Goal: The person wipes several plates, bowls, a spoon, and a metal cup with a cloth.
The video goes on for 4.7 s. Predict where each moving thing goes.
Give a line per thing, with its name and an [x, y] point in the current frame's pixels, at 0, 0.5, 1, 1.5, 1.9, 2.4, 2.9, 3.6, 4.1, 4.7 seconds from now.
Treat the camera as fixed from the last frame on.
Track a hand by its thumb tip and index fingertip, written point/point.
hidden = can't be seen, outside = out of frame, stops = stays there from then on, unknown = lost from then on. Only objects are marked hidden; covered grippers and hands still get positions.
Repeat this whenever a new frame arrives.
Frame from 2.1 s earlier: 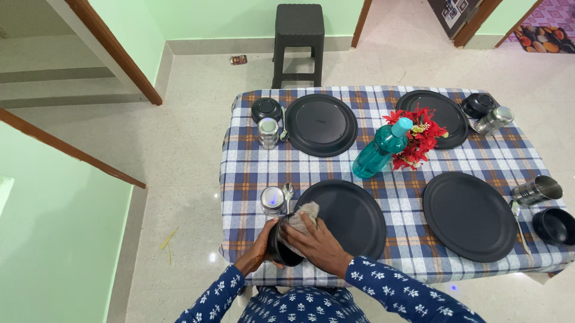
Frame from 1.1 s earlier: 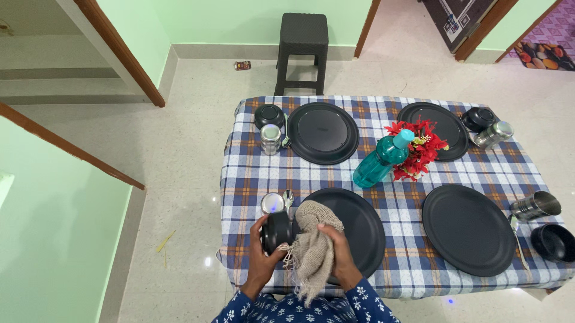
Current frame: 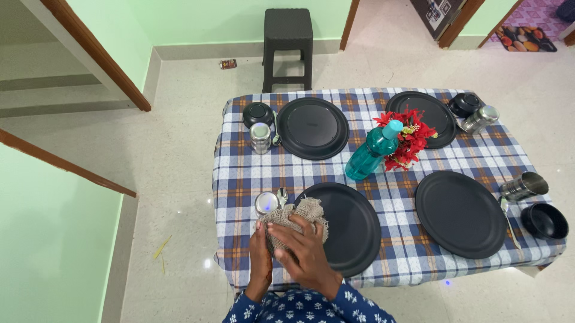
beige knitted cloth: [296, 217] [312, 235] [317, 197] [305, 211] [300, 210] [305, 219] [296, 208] [311, 209] [296, 218] [300, 227]
small black bowl: [277, 237] [293, 224] [294, 213] [276, 211] [273, 220] [274, 227] [273, 231] [277, 211] [271, 227] [281, 219]
left hand: [259, 224]/[274, 228] [265, 225]/[271, 233] [283, 212]/[297, 214] [260, 216]/[276, 208] [256, 213]/[273, 211] [258, 217]/[272, 214] [260, 218]/[274, 235] [285, 224]/[268, 200] [255, 223]/[276, 219] [275, 229]/[267, 214]
right hand: [275, 249]/[270, 230] [325, 205]/[307, 203] [309, 209]/[307, 195] [291, 240]/[294, 225] [285, 233]/[286, 221] [311, 232]/[307, 218] [294, 209]/[291, 198] [300, 216]/[306, 208] [284, 227]/[291, 216] [282, 238]/[291, 229]

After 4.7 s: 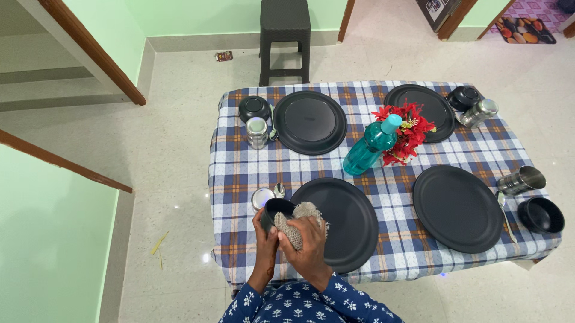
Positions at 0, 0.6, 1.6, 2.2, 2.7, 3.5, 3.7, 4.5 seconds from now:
beige knitted cloth: [297, 223] [284, 235] [323, 242] [343, 231] [315, 222] [294, 242] [297, 269] [301, 273]
small black bowl: [278, 216] [259, 242] [260, 241] [256, 248] stops
steel cup: [263, 199] [263, 199] [263, 199] [265, 194] [286, 214] [279, 217] [273, 220] [275, 226]
left hand: [272, 226]/[264, 210] [243, 218]/[270, 224] [262, 239]/[248, 222] [276, 201]/[263, 176] [275, 207]/[269, 195] [271, 214]/[260, 187] [270, 223]/[251, 180] [265, 217]/[265, 188]
right hand: [279, 234]/[288, 225] [278, 254]/[279, 243] [351, 220]/[337, 215] [374, 221]/[360, 209] [301, 241]/[311, 214] [292, 251]/[278, 227] [294, 253]/[284, 218] [296, 255]/[286, 225]

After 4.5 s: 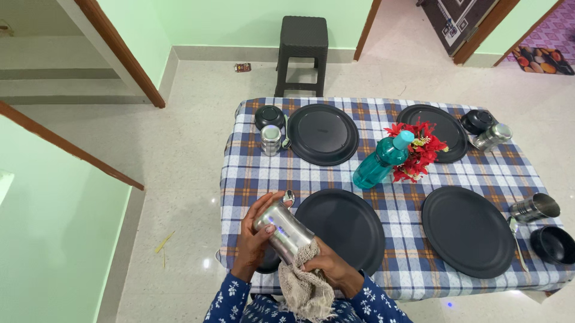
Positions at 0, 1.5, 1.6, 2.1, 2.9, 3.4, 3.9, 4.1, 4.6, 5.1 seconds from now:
beige knitted cloth: [305, 285] [303, 283] [315, 286] [287, 270] [281, 222] [273, 212] [338, 220] [348, 235] [346, 260] [345, 262]
steel cup: [285, 233] [283, 237] [279, 241] [274, 235] [277, 203] [267, 204] [271, 208] stops
steel spoon: [289, 198] [289, 198] [289, 198] [289, 198] [289, 198] [289, 198] [289, 198] [289, 198] [324, 179] [353, 172]
left hand: [275, 225]/[276, 196] [268, 232]/[264, 212] [273, 236]/[268, 207] [266, 216]/[270, 211] [269, 227]/[275, 191] [267, 221]/[263, 198] [304, 232]/[301, 215] [308, 223]/[303, 209] [301, 208]/[299, 201] [306, 200]/[307, 193]
right hand: [302, 266]/[294, 235] [305, 263]/[288, 241] [311, 261]/[288, 248] [287, 273]/[280, 254] [288, 227]/[274, 214] [282, 223]/[268, 211] [342, 210]/[342, 201] [358, 221]/[359, 212] [351, 247]/[350, 241] [350, 249]/[348, 244]

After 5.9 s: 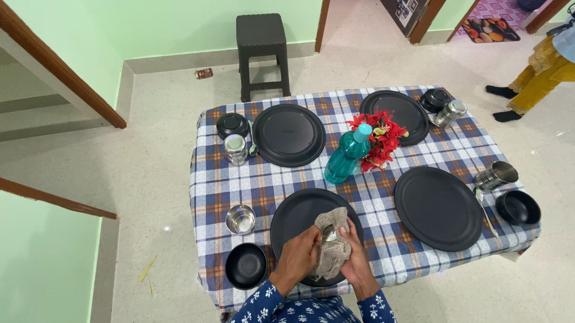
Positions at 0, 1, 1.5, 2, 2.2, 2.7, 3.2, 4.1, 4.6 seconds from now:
beige knitted cloth: [332, 244] [314, 255] [313, 257] [309, 230] [304, 235] [288, 252] [284, 264] [294, 275] [298, 293]
steel spoon: [325, 238] [285, 247] [283, 252] [294, 246] [297, 230] [270, 243] [256, 237] [273, 237] [275, 248]
left hand: [315, 242]/[314, 238] [288, 243]/[290, 240] [287, 250]/[286, 251] [297, 247]/[304, 243] [294, 241]/[299, 233] [282, 231]/[285, 229] [261, 210]/[265, 214] [250, 250]/[247, 239] [288, 266]/[284, 255]
right hand: [352, 225]/[337, 220] [313, 243]/[306, 230] [313, 239]/[313, 229] [328, 222]/[318, 215] [313, 222]/[298, 221] [283, 244]/[281, 245] [278, 259]/[278, 261] [290, 250]/[286, 260] [292, 263]/[287, 273]

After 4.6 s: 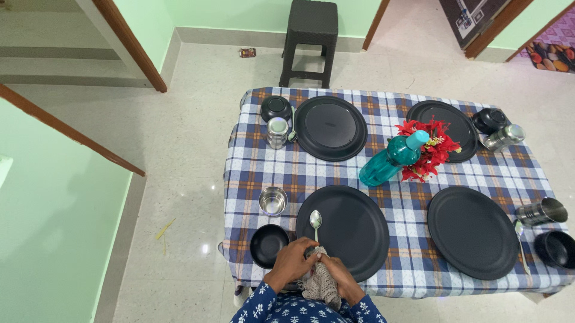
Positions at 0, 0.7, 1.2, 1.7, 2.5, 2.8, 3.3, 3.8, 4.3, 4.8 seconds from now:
beige knitted cloth: [320, 284] [332, 300] [400, 303] [475, 289] [561, 283] outside outside outside outside [555, 259]
steel spoon: [316, 235] [315, 241] [377, 251] stops
steel spoon: [522, 247] [522, 247] [522, 247] [522, 247] [522, 247] [560, 222] outside outside outside outside
left hand: [318, 256]/[314, 245] [322, 252]/[318, 248] [382, 284]/[381, 281] [449, 266]/[445, 262] [485, 234]/[473, 226] [514, 231]/[507, 232] outside outside outside [543, 259]/[542, 261]
right hand: [318, 253]/[311, 262] [332, 274]/[323, 281] [421, 285]/[408, 280] [511, 283]/[493, 275] outside/[571, 263] outside outside outside outside/[570, 230] [555, 246]/[537, 242]

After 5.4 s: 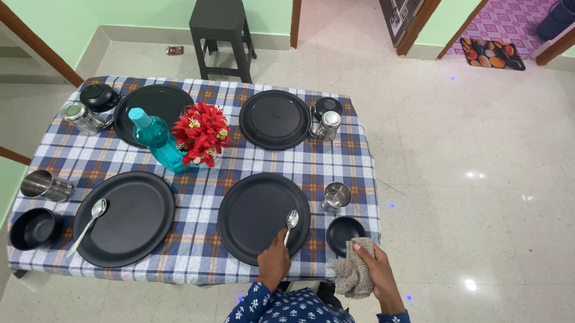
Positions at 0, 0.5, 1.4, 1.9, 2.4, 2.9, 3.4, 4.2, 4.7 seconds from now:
beige knitted cloth: [354, 270] [367, 274] [459, 210] [430, 154] [397, 72] [361, 39] [312, 27] [237, 88] [254, 138]
steel spoon: [288, 233] [280, 236] [263, 253] stops
left hand: [284, 249]/[283, 230] [285, 257]/[280, 232] [395, 183]/[380, 175] [402, 132]/[387, 129] [398, 70]/[385, 73] [355, 27]/[350, 36] [306, 25]/[301, 35] [268, 104]/[270, 112] [287, 135]/[296, 139]
right hand: [356, 245]/[352, 244] [366, 249]/[361, 250] [483, 184]/[467, 183] [440, 126]/[425, 135] [390, 56]/[380, 67] [349, 35]/[342, 41] [302, 21]/[301, 29] [252, 80]/[244, 92] [266, 129]/[269, 143]

